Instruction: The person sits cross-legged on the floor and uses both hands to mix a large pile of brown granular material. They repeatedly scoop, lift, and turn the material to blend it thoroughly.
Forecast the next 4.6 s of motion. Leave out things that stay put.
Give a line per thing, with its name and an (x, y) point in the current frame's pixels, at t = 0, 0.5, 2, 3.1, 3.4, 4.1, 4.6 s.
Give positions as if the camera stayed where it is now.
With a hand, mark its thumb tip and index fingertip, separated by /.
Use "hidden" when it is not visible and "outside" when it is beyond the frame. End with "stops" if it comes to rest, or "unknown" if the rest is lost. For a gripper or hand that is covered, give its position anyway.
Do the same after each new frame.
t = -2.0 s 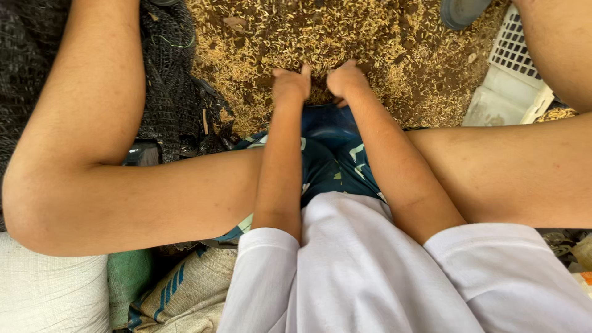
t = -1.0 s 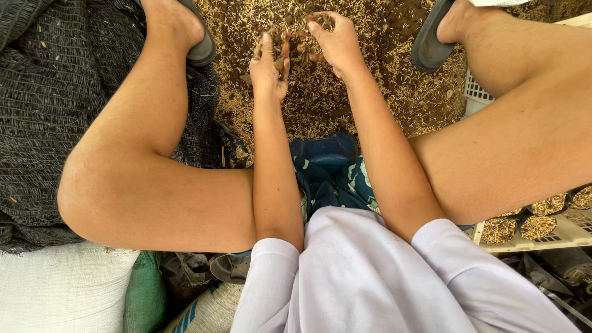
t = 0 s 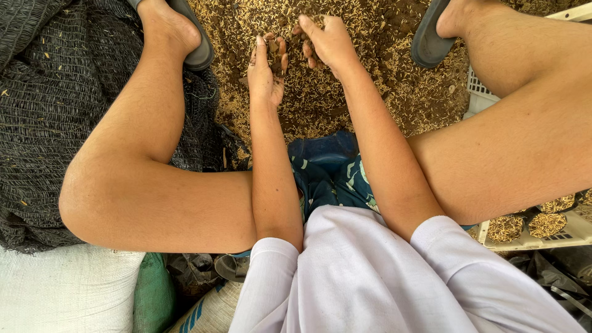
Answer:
pile of soil and rice husks: (305, 60) (307, 60) (314, 51) (313, 43) (303, 32) (287, 17) (295, 7)
left hand: (262, 40)/(275, 39) (257, 39)/(274, 38) (273, 42)/(280, 34) (283, 42)/(275, 24) (251, 64)/(234, 69) (243, 71)/(221, 79) (287, 23)/(269, 23)
right hand: (303, 20)/(299, 33) (303, 31)/(297, 31) (292, 33)/(285, 28) outside outside outside outside

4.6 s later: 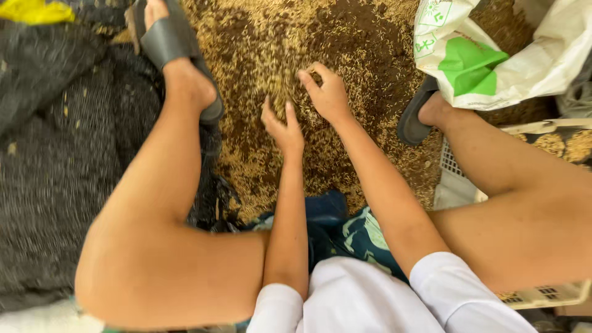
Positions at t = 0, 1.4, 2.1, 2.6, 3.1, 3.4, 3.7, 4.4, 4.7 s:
pile of soil and rice husks: (296, 93) (302, 110) (310, 114) (321, 112) (313, 104) (309, 109) (312, 107) (312, 109) (315, 112)
left hand: (286, 104)/(266, 98) (298, 91)/(308, 85) (301, 98)/(301, 89) (297, 103)/(305, 108) (255, 110)/(244, 102) (252, 132)/(229, 139) (267, 120)/(251, 123) (305, 110)/(296, 95) (313, 110)/(307, 102)
right hand: (301, 73)/(304, 80) (350, 60)/(334, 76) (336, 81)/(336, 77) (394, 86)/(397, 84) (378, 97)/(400, 91) (363, 81)/(372, 73) (380, 86)/(383, 93) (332, 84)/(330, 82) (335, 78)/(327, 90)

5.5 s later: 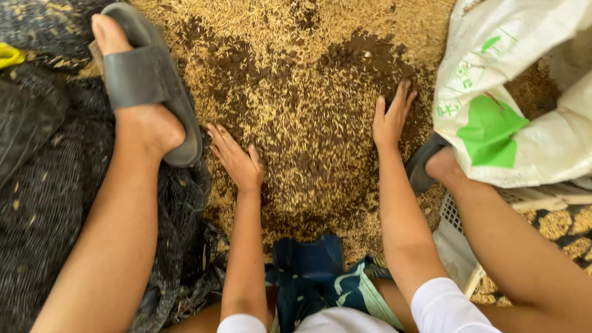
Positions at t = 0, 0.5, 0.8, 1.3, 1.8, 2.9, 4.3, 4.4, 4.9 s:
pile of soil and rice husks: (310, 143) (318, 121) (331, 130) (335, 144) (339, 145) (334, 142) (330, 136) (328, 127) (315, 105)
left hand: (250, 138)/(218, 124) (295, 72)/(266, 57) (315, 108)/(307, 106) (311, 123)/(322, 135) (309, 131)/(317, 135) (273, 146)/(248, 140) (317, 157)/(308, 166) (311, 152)/(309, 155) (264, 23)/outside
right hand: (380, 93)/(402, 77) (301, 77)/(305, 51) (313, 111)/(324, 88) (361, 110)/(361, 118) (363, 111)/(370, 128) (421, 128)/(418, 113) (355, 146)/(358, 140) (367, 135)/(356, 132) (397, 36)/(421, 33)

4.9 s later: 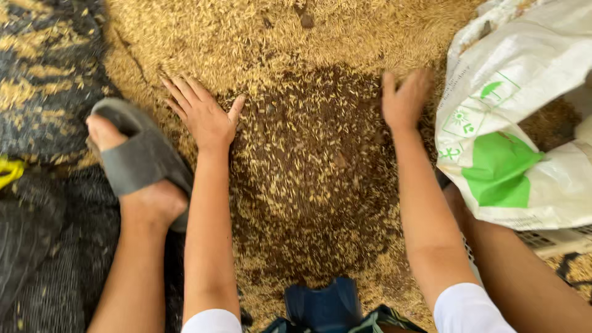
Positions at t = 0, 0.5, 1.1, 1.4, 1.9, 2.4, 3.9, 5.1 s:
pile of soil and rice husks: (310, 162) (310, 178) (309, 196) (308, 185) (308, 182) (297, 152) (328, 240) (336, 222)
left hand: (243, 96)/(180, 76) (290, 143)/(269, 129) (246, 164)/(214, 141) (283, 162)/(257, 148) (249, 156)/(247, 139) (270, 67)/(217, 53) (311, 256)/(292, 227) (316, 261)/(304, 261)
right hand: (383, 76)/(409, 67) (325, 131)/(330, 114) (376, 145)/(389, 127) (325, 158)/(326, 141) (352, 143)/(354, 130) (325, 54)/(331, 45) (372, 224)/(364, 194) (359, 271)/(361, 260)

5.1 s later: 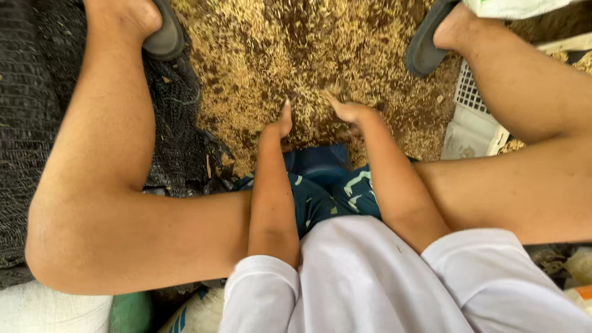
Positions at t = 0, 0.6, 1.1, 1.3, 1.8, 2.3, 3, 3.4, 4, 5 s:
pile of soil and rice husks: (310, 60) (279, 10) (292, 29) (302, 36) (299, 50) (300, 53) (286, 30) (280, 16) (271, 19) (281, 9)
left hand: (292, 106)/(285, 122) (220, 57)/(193, 55) (246, 59)/(250, 65) (269, 41)/(273, 54) (243, 105)/(215, 80) (272, 75)/(268, 70) (242, 50)/(237, 62) (252, 11)/(253, 32) outside outside
right hand: (327, 93)/(336, 107) (373, 11)/(387, 11) (335, 27)/(341, 27) (316, 29)/(318, 25) (372, 50)/(379, 27) (327, 44)/(314, 51) (343, 13)/(352, 41) (311, 5)/(313, 17) outside outside

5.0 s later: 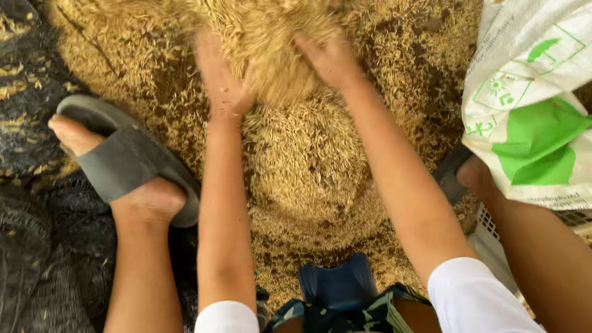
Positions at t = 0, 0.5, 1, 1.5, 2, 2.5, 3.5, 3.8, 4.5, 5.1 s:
pile of soil and rice husks: (301, 143) (306, 169) (321, 148) (326, 184) (341, 158) (331, 174) (330, 177) (329, 173) (326, 130) (334, 177)
left hand: (243, 52)/(197, 23) (220, 174)/(192, 159) (292, 156)/(263, 159) (267, 219)/(232, 222) (315, 168)/(316, 161) (314, 215)/(311, 217) (326, 191)/(323, 181) (246, 184)/(239, 167) (293, 138)/(279, 126) (267, 213)/(228, 225)
right hand: (299, 32)/(317, 16) (381, 92)/(374, 76) (342, 131)/(340, 108) (403, 155)/(388, 159) (380, 150)/(366, 148) (380, 202)/(398, 185) (343, 208)/(343, 193) (427, 125)/(437, 100) (366, 109)/(367, 104) (404, 154)/(437, 149)

